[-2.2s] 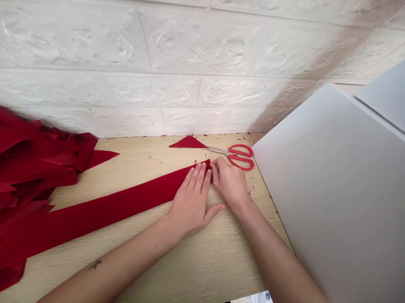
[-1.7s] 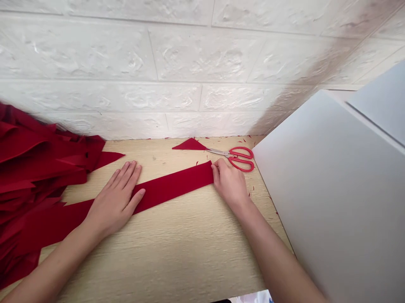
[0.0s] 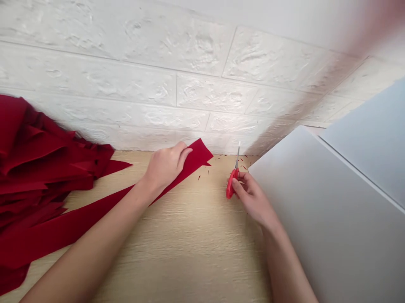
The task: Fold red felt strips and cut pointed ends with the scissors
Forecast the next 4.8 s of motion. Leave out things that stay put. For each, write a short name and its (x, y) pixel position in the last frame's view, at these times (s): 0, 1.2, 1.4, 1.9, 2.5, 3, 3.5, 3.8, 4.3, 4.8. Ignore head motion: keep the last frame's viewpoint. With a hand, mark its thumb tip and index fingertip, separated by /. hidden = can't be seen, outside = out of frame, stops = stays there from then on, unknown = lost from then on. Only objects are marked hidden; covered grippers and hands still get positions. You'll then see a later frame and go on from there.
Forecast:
red felt strip: (98, 212) (81, 213) (83, 212) stops
red-handled scissors: (235, 174) (196, 180) (196, 181) (197, 182) (196, 182) (198, 181) (198, 180) (198, 180) (199, 180) (201, 180)
left hand: (188, 149)/(184, 155) (183, 139)/(173, 153) (183, 141)/(173, 153) (185, 142)/(176, 154) (184, 142)/(177, 154) (188, 146)/(179, 158) (189, 148)/(179, 160) (189, 146)/(178, 158) (192, 151)/(179, 162) (193, 155)/(181, 165)
right hand: (230, 177)/(229, 179) (189, 184)/(189, 186) (189, 183)/(189, 187) (191, 183)/(189, 189) (190, 182)/(190, 192) (191, 181)/(191, 192) (192, 179)/(193, 191) (192, 179)/(192, 191) (195, 176)/(194, 190) (197, 177)/(193, 189)

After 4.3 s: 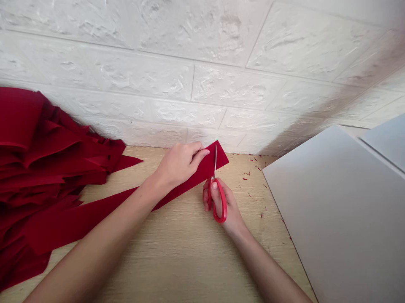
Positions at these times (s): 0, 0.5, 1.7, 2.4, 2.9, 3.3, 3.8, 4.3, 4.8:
left hand: (206, 150)/(193, 161) (208, 154)/(195, 165) (208, 151)/(199, 164) (207, 151)/(198, 163) (210, 154)/(200, 165) (211, 157)/(201, 167) (212, 159)/(203, 169) stops
right hand: (211, 179)/(207, 192) (212, 179)/(206, 191) (206, 183)/(208, 195) (205, 184)/(206, 196) (205, 184)/(207, 196) (205, 183)/(208, 195) (210, 179)/(209, 194) stops

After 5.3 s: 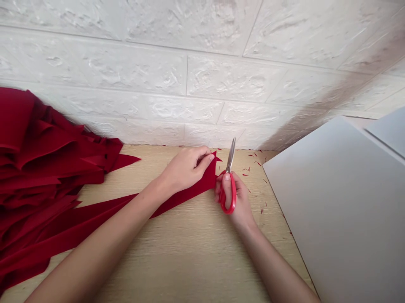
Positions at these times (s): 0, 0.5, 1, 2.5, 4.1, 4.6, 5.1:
red felt strip: (100, 215) (101, 218) (102, 215) (102, 216) hidden hidden (183, 216)
red-handled scissors: (228, 174) (227, 177) (219, 184) (218, 185) (249, 166) stops
right hand: (223, 171)/(220, 185) (222, 175)/(219, 187) (210, 182)/(213, 194) (208, 183)/(213, 194) (242, 161)/(241, 171) (241, 161)/(242, 174) (241, 164)/(242, 175)

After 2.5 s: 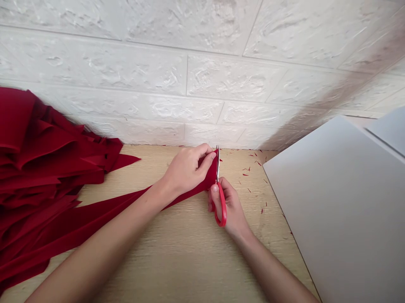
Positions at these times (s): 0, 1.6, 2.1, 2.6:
red felt strip: (103, 215) hidden hidden (183, 216)
red-handled scissors: (218, 184) (249, 165) stops
right hand: (208, 183)/(213, 194) (242, 161)/(242, 171) (242, 161)/(243, 173) (241, 163)/(242, 175)

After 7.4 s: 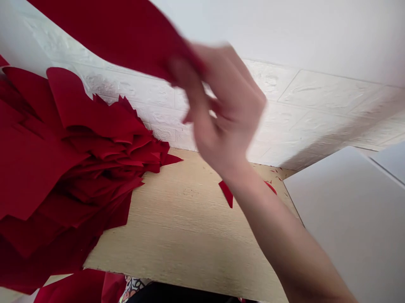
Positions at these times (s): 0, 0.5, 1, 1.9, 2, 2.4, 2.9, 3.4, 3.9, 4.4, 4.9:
red felt strip: hidden (150, 155) (229, 205) (217, 222) (218, 221) (217, 208) (188, 204) (175, 197) (181, 198) (174, 192) (198, 212)

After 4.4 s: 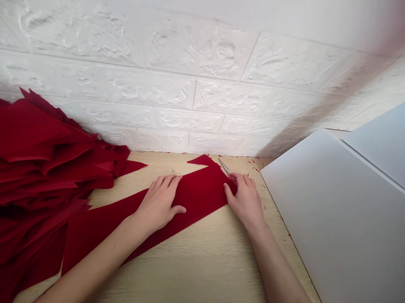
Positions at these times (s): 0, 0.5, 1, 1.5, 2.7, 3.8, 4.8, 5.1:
red felt strip: (130, 210) (163, 229) (162, 232) (144, 216) (142, 216) (149, 209) (147, 212) (149, 212)
left hand: (183, 206)/(182, 178) (199, 179)/(198, 178) (204, 186)/(206, 183) (219, 179)/(220, 184) (208, 185)/(211, 175) (212, 179)/(214, 179) (213, 183)/(217, 172) (213, 183)/(217, 172)
right hand: (226, 183)/(227, 176) (225, 181)/(227, 175) (229, 180)/(226, 185) (224, 185)/(220, 189) (221, 187)/(217, 186) (221, 187)/(221, 191) (220, 184)/(220, 187) (221, 184)/(222, 185)

